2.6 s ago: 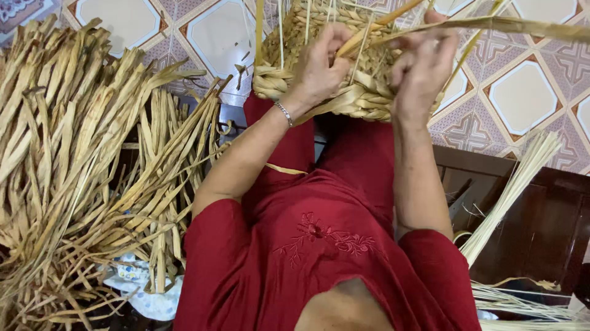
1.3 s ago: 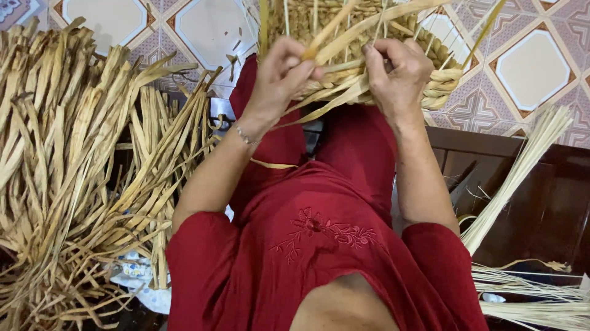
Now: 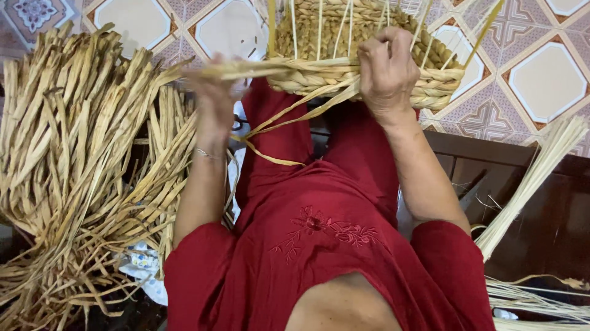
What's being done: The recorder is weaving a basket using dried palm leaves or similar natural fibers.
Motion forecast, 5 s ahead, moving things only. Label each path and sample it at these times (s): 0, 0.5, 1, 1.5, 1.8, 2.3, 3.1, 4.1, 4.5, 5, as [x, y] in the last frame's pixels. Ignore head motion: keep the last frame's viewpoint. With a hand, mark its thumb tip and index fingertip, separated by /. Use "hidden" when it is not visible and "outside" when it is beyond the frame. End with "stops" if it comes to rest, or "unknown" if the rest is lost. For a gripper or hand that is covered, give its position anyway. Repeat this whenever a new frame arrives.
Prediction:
left hand: [182, 68]/[220, 55] [277, 69]/[291, 65] [345, 54]/[344, 60] [330, 83]/[347, 82] [329, 99]/[315, 72] [303, 72]/[304, 70] [320, 42]/[328, 42] [330, 111]/[313, 77] [298, 46]/[296, 31] [334, 38]/[336, 36]
right hand: [365, 43]/[368, 43] [354, 80]/[350, 54] [370, 60]/[365, 56] [354, 58]/[351, 52] [359, 49]/[359, 43] [349, 73]/[344, 56] [355, 56]/[355, 53] [340, 45]/[331, 39] [333, 58]/[331, 54] [349, 55]/[343, 55]

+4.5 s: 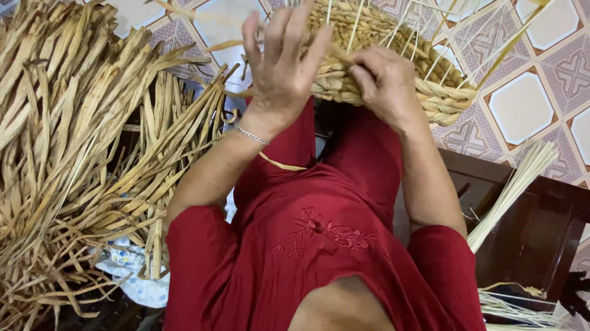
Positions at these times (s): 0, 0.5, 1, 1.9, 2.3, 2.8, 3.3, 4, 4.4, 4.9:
left hand: [321, 50]/[324, 34] [350, 43]/[352, 42] [307, 64]/[310, 32] [303, 71]/[299, 63] [322, 47]/[318, 38] [300, 69]/[320, 73] [301, 68]/[294, 64] [278, 72]/[278, 68] [297, 34]/[301, 10] [307, 42]/[310, 40]
right hand: [351, 65]/[349, 61] [365, 64]/[359, 63] [346, 66]/[342, 59] [331, 75]/[329, 61] [347, 64]/[344, 58] [337, 56]/[340, 48] [344, 52]/[340, 62] [312, 70]/[314, 57] [332, 45]/[340, 26] [321, 57]/[314, 52]

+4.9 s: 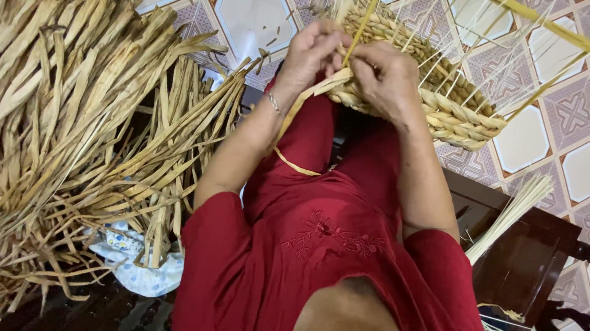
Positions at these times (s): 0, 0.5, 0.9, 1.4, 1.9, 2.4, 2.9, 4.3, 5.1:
woven fiber basket: [413, 81] [406, 81] [402, 82] [390, 79] [401, 81] [408, 83] [409, 82] [419, 43] [400, 57]
long dried fiber strand: hidden hidden hidden [170, 128] [176, 120] [221, 90] [230, 82] hidden [317, 90]
left hand: [343, 42]/[347, 40] [306, 28]/[320, 44] [279, 25]/[287, 27] [234, 78]/[226, 79] [200, 42]/[205, 42] [343, 65]/[337, 64] [340, 76]/[345, 74] outside [347, 42]/[352, 23]
right hand: [359, 60]/[352, 54] [355, 46]/[356, 45] [370, 55]/[372, 60] [367, 62]/[364, 51] [370, 70]/[368, 50] [366, 76]/[370, 44] [364, 72]/[362, 57] [583, 53]/outside [504, 105]/[512, 94]

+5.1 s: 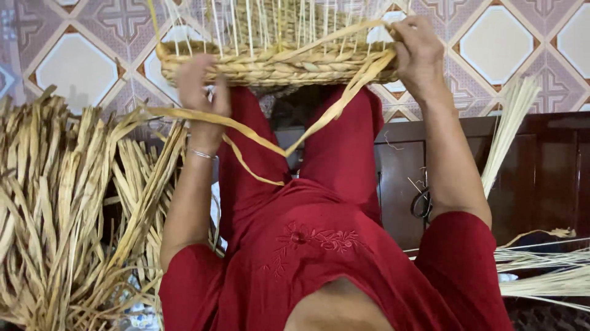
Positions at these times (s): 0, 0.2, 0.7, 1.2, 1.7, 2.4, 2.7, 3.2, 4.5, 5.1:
woven fiber basket: [281, 55] [274, 62] [270, 62] [272, 64] [267, 66] [270, 64] [272, 65] [270, 64] [267, 65] [274, 65]
long dried fiber strand: [230, 122] [287, 116] [305, 119] [296, 129] [281, 142] [279, 118] [253, 58] [258, 48] [286, 20] [292, 53]
left hand: [224, 73]/[210, 60] [320, 90]/[323, 84] [366, 60]/[370, 40] [358, 57]/[372, 72] [333, 64]/[334, 63] [344, 95]/[347, 90] [321, 40]/[330, 29] [349, 67]/[352, 50] [349, 41]/[353, 25] [330, 65]/[345, 73]
right hand: [397, 40]/[394, 28] [389, 46]/[389, 44] [386, 50]/[383, 51] [375, 51]/[373, 47] [382, 51]/[375, 51] [381, 48]/[377, 41] [376, 65]/[368, 55] [379, 68]/[374, 57] [376, 55]/[371, 59] [365, 54]/[366, 45]

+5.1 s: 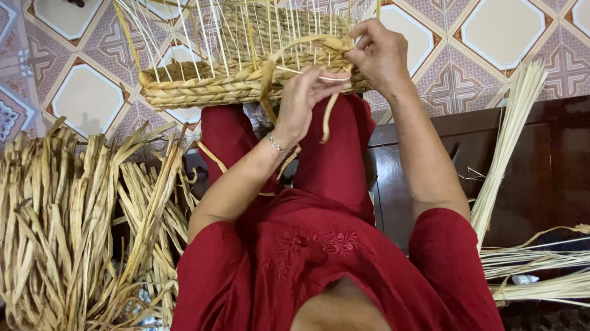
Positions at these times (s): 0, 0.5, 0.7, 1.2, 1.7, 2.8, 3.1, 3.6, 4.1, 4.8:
woven fiber basket: [256, 72] [255, 71] [253, 69] [248, 69] [247, 72] [248, 68] [247, 64] [255, 70] [234, 72] [252, 70]
long dried fiber strand: [275, 57] [287, 73] [276, 69] [255, 74] [253, 77] hidden hidden hidden hidden hidden
left hand: [310, 66]/[326, 73] [277, 72]/[280, 76] [259, 79]/[257, 87] [310, 83]/[310, 80] [320, 73]/[329, 59] [298, 71]/[294, 61] [309, 74]/[297, 62] [309, 80]/[300, 80] [257, 80]/[248, 81] [170, 148]/[165, 145]
right hand: [349, 50]/[348, 41] [345, 46]/[351, 55] [343, 48]/[352, 38] [344, 60]/[334, 48] [343, 55]/[338, 54] [335, 50]/[338, 54] [337, 54]/[338, 57] [357, 54]/[356, 54] [343, 57]/[343, 51] [330, 51]/[329, 48]

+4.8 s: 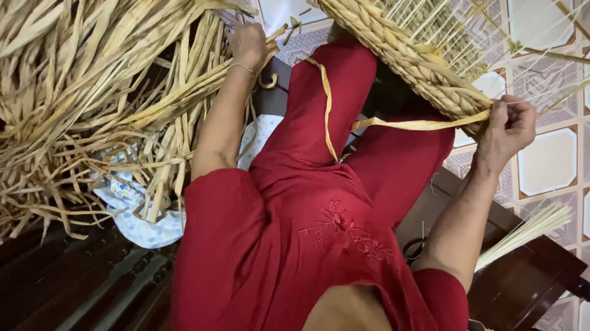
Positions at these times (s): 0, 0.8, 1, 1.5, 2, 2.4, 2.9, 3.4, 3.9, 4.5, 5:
woven fiber basket: [415, 51] [413, 50] [414, 48] [440, 44] [443, 50] [447, 51] [443, 55] [436, 49] [456, 58] [441, 53] [449, 56]
long dried fiber strand: [189, 92] [197, 92] [194, 102] [373, 49] [406, 56] [416, 56] [379, 66] [380, 62] [381, 89] [389, 92] [376, 86]
left hand: [262, 42]/[259, 35] [278, 36]/[274, 34] [283, 42]/[285, 40] [503, 98]/[513, 87] [501, 109]/[507, 106] [422, 118]/[426, 117] [533, 65]/[563, 65] [505, 87]/[513, 77] [487, 110]/[505, 107] [374, 59]/[374, 61] [435, 110]/[452, 100]
right hand: [502, 102]/[505, 99] [499, 98]/[502, 96] [501, 97]/[505, 97] [516, 116]/[520, 113] [521, 113]/[526, 114] [525, 101]/[539, 87] [504, 109]/[509, 103] [509, 109]/[502, 106] [504, 100]/[511, 98] [510, 96]/[507, 98] [513, 102]/[507, 96]

